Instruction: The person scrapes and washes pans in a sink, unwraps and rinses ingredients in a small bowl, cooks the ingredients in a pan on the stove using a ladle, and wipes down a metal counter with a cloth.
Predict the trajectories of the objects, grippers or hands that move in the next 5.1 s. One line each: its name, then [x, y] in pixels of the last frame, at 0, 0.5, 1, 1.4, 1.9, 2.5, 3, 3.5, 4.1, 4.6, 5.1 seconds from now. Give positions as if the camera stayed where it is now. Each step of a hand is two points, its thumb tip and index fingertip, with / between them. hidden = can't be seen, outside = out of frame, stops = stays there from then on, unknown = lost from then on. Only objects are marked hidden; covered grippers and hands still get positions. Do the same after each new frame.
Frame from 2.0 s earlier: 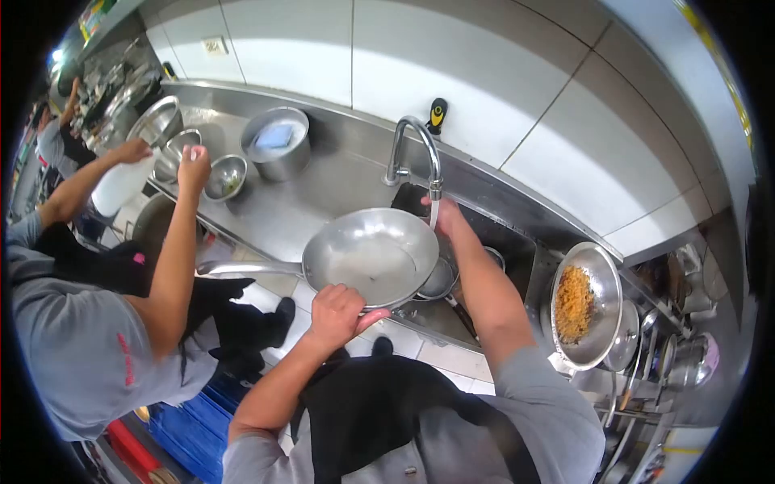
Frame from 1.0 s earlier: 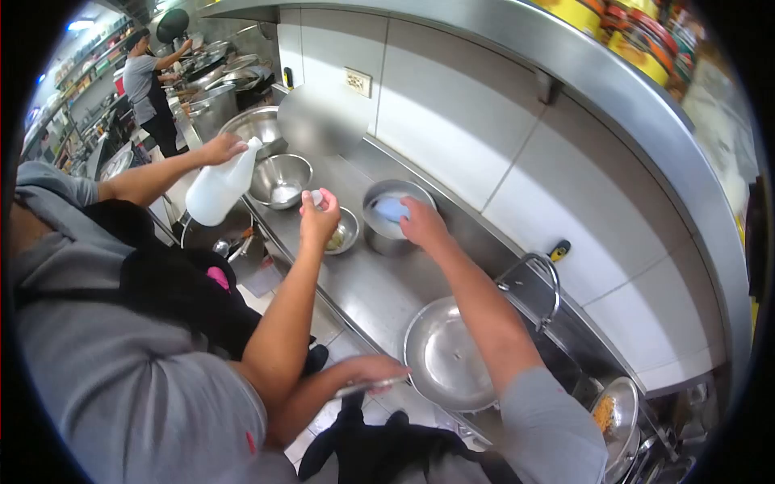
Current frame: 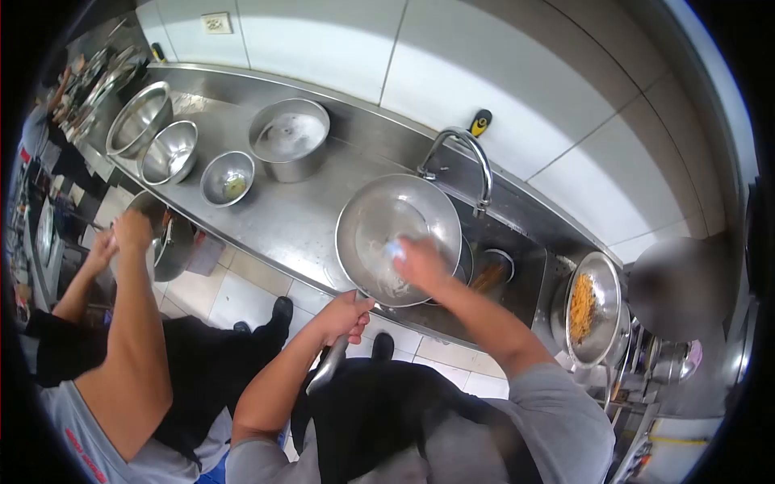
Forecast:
steel frying pan with long handle: [397, 240] [389, 244] [422, 252] [434, 301] [420, 300] [435, 289] [413, 297] [408, 282] [433, 282] [470, 288] [468, 292]
blue and green sponge: [397, 250] [408, 220] [493, 298] [533, 308] [485, 283] [487, 252] [468, 266] [454, 241] [471, 302] [525, 269] [527, 355]
left hand: [374, 303]/[368, 307] [369, 310]/[363, 313] [373, 314]/[362, 304] [372, 356]/[364, 348] [393, 331]/[392, 324] [413, 290]/[410, 308] [362, 319]/[344, 336] [354, 286]/[342, 305] [380, 266]/[391, 278] [465, 285]/[448, 297] [456, 298]/[439, 302]
right hand: [399, 261]/[400, 244] [407, 234]/[408, 225] [494, 297]/[491, 291] [541, 295]/[530, 290] [471, 279]/[476, 266] [452, 240]/[448, 225] [445, 229]/[426, 234] [441, 224]/[424, 227] [463, 258]/[439, 259] [498, 258]/[499, 243] [521, 324]/[512, 320]

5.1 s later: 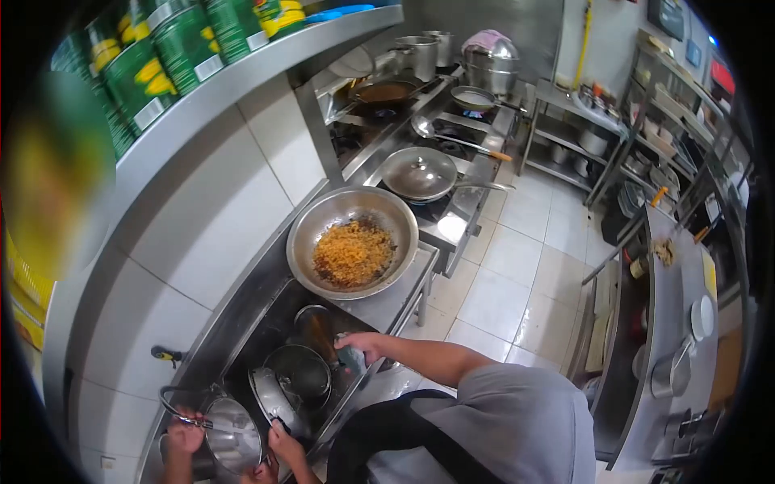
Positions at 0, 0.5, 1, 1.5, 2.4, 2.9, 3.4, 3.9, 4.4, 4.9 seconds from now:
steel frying pan with long handle: [277, 403] [272, 406] [291, 396] [291, 408] stops
left hand: [272, 420]/[282, 426] [263, 429]/[269, 429] [282, 417]/[289, 429] [306, 411]/[304, 431] stops

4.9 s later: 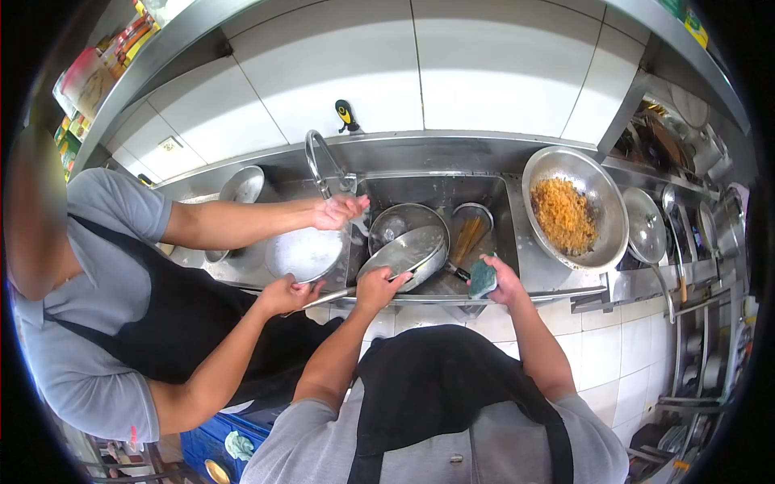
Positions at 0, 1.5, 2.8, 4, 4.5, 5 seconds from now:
steel frying pan with long handle: [404, 258] [359, 254] [363, 246] [387, 222] [408, 236] [418, 216]
blue and green sponge: [482, 278] [232, 189] [256, 184] stops
left hand: [410, 275]/[384, 284] [344, 228]/[349, 244] [350, 217]/[354, 238] [346, 201]/[357, 222] [413, 251]/[392, 257] [379, 246]/[370, 260]
right hand: [486, 256]/[482, 258] [226, 203]/[216, 185] [363, 193]/[374, 194] [413, 187]/[399, 200] [430, 207]/[428, 207] [470, 210]/[466, 191]

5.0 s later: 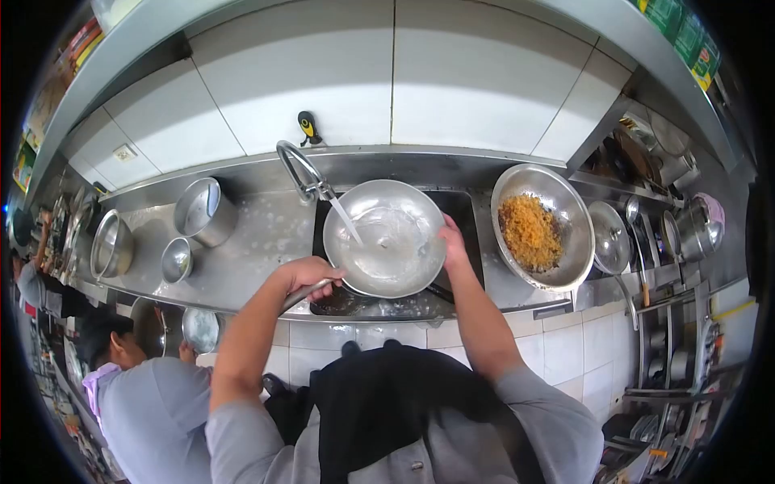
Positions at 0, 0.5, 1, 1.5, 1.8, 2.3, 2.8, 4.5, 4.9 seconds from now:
steel frying pan with long handle: [384, 238] [378, 235] [383, 256] [360, 253] [367, 252] [357, 245] [368, 249] [647, 310] [577, 426]
left hand: [345, 272]/[335, 286] [355, 279]/[349, 290] [368, 302]/[363, 309] [358, 294]/[355, 303] [361, 292]/[358, 302] [352, 291]/[348, 297] [349, 294]/[347, 295] [577, 374]/[579, 358] [541, 420]/[535, 416]
right hand: [437, 231]/[433, 210] [424, 256]/[420, 248] [386, 255]/[388, 237] [398, 250]/[401, 238] [354, 256]/[356, 250] [373, 275]/[381, 270] [356, 259]/[363, 257] [537, 459]/[538, 455] [486, 481]/[481, 480]

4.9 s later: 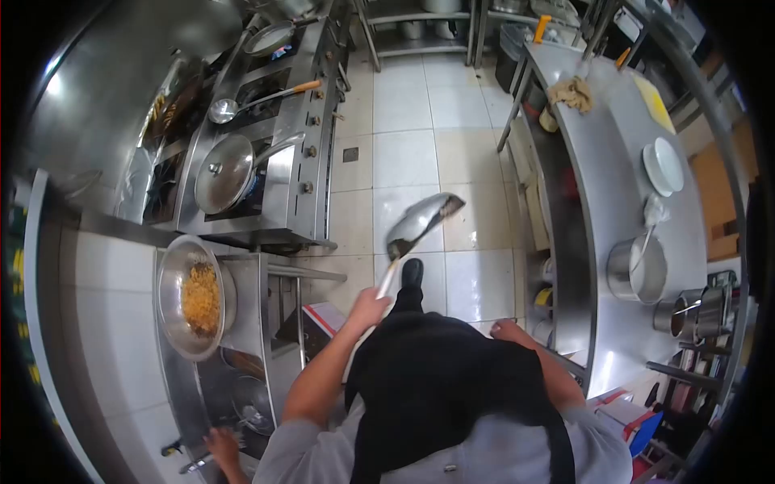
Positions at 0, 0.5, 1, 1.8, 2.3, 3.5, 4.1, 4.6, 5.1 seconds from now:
steel frying pan with long handle: [424, 223] [394, 214] [351, 191] [345, 187] hidden hidden hidden hidden hidden
small plastic bag of ingredients: [655, 211] hidden hidden hidden hidden [651, 214] [647, 164] [595, 158] [594, 168]
left hand: [389, 295]/[381, 302] [393, 265]/[389, 269] [366, 228]/[364, 228] [359, 236]/[355, 240] [395, 243]/[380, 240] [428, 205]/[420, 209] [596, 72]/[599, 71] [680, 24]/[678, 24] unknown
right hand: [490, 332]/[491, 332] [467, 344]/[467, 351] [449, 322]/[447, 327] [454, 303]/[453, 309] [440, 304]/[442, 312] [657, 222]/[656, 215] [660, 171]/[657, 180] [608, 163]/[599, 165] [606, 170]/[597, 175]

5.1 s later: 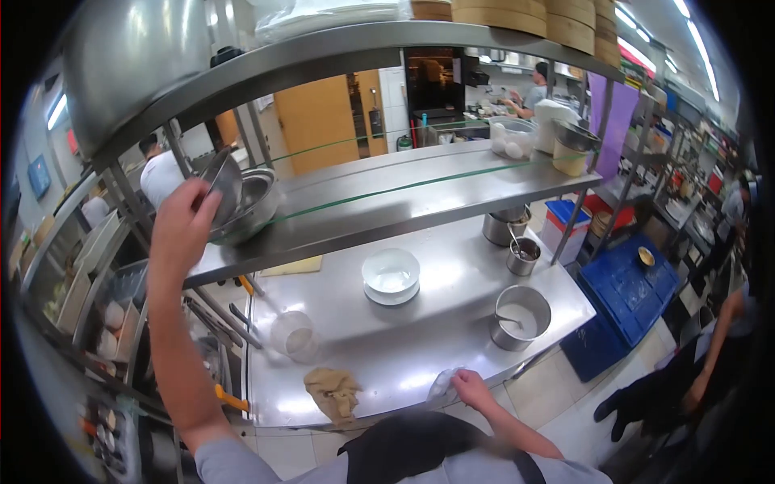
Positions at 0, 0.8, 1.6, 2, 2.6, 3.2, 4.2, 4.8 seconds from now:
small plastic bag of ingredients: [444, 386] [268, 395] [201, 444] [275, 381] [369, 350] [367, 351] [355, 341] [249, 373]
small steel bowl: [219, 188] [265, 373] stops
knife with orange handle: [246, 405] [246, 405] [231, 351] [356, 369] [408, 390] [403, 358] [433, 348] [433, 348]
left hand: [215, 202]/[209, 205] [275, 413]/[269, 395] [193, 440]/[198, 441] [268, 387]/[269, 385] [365, 343]/[359, 338] [365, 342]/[356, 341] [339, 330]/[343, 332] [236, 366]/[243, 368]
right hand: [453, 377]/[455, 383] [259, 415]/[268, 412] [225, 376]/[226, 371] [355, 404]/[366, 413] [417, 415]/[430, 413] [411, 379]/[421, 376] [369, 333]/[359, 337] [263, 375]/[260, 370]

